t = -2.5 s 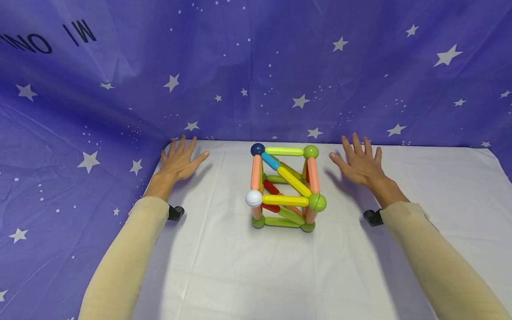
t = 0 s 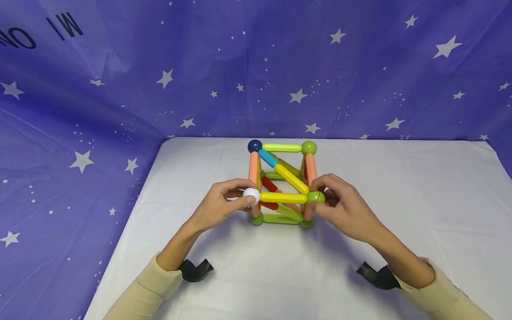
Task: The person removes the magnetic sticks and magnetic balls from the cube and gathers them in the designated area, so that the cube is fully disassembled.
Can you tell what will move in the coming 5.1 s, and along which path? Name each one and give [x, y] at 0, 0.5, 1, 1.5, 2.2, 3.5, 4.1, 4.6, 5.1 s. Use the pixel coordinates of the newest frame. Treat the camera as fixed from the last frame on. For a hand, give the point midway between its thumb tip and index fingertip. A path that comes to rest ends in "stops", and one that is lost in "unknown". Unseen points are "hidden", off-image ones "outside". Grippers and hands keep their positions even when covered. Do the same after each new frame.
green magnetic ball: [316, 199] [316, 200] [317, 200] [332, 197] [331, 205] [362, 204] [378, 222] [374, 242] [373, 246]
long yellow magnetic stick: [284, 198] [283, 199] [284, 198] [299, 196] [301, 201] [327, 189] [347, 208] [347, 233] [345, 235]
right hand: [311, 201] [309, 206] [311, 202] [324, 197] [325, 206] [354, 205] [370, 225] [365, 245] [361, 252]

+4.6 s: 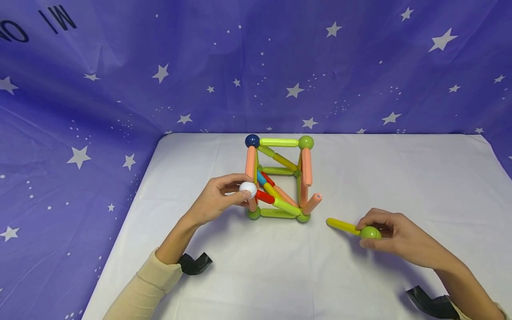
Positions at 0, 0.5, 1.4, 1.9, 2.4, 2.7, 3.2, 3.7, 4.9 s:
green magnetic ball: [370, 235] [369, 239] [366, 209] [351, 188] [343, 180] stops
long yellow magnetic stick: [344, 227] [341, 229] [352, 224] [352, 224] [352, 224] [352, 224] [352, 224] [351, 225] [352, 257]
right hand: [361, 238] [357, 244] [359, 208] [348, 188] [341, 178] [341, 178] [350, 183] [348, 221] [342, 250]

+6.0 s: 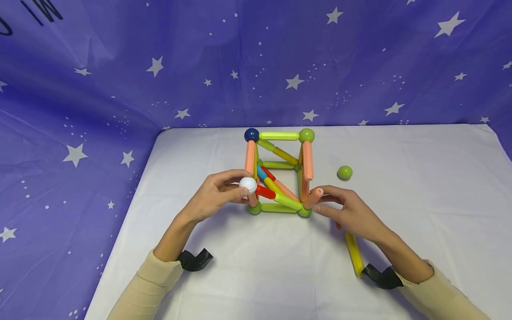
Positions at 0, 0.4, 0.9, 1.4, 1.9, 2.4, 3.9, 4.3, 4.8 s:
long pink magnetic stick: [314, 198] [314, 197] [315, 193] [325, 202] [340, 215] [357, 232] [362, 254] stops
right hand: [310, 203] [306, 206] [309, 204] [318, 206] [334, 206] [349, 223] [357, 238] [352, 211] [315, 156]

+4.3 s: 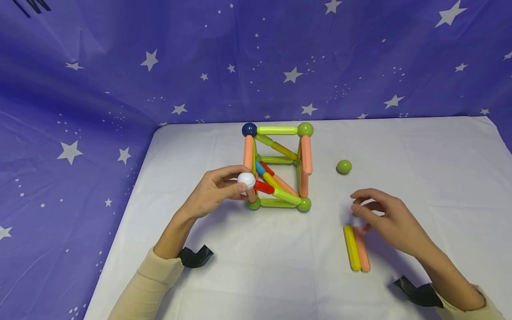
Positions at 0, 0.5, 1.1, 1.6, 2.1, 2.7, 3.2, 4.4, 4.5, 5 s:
long pink magnetic stick: [306, 155] [306, 155] [308, 155] [307, 160] [328, 175] [354, 213] [368, 232] [370, 248] stops
right hand: [352, 206] [313, 150] [302, 145] [302, 148] [321, 163] [347, 203] [360, 220] [362, 234] stops

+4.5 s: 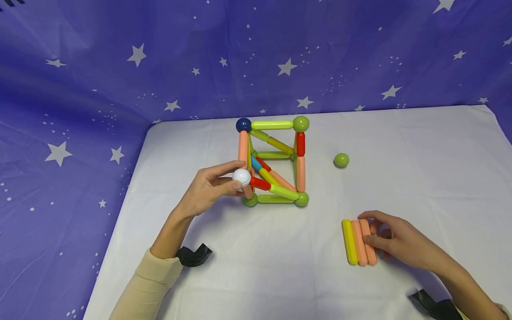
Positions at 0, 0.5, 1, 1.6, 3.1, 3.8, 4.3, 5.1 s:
short red magnetic stick: [260, 184] [260, 184] [260, 184] [260, 184] [261, 182] [261, 182] [262, 178] [269, 173]
right hand: [360, 229] [362, 226] [357, 207] [289, 192] [252, 187] [252, 184] [254, 183] [260, 177]

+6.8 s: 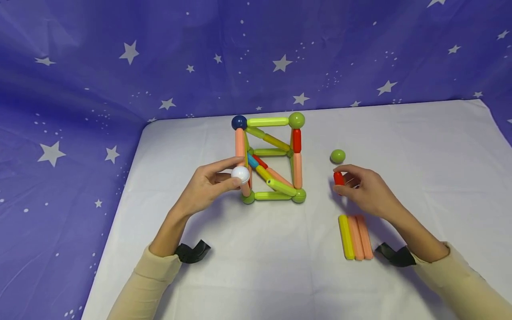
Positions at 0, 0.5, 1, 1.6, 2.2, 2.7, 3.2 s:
right hand: [333, 182] [340, 187] [340, 185] [304, 189] [275, 192] stops

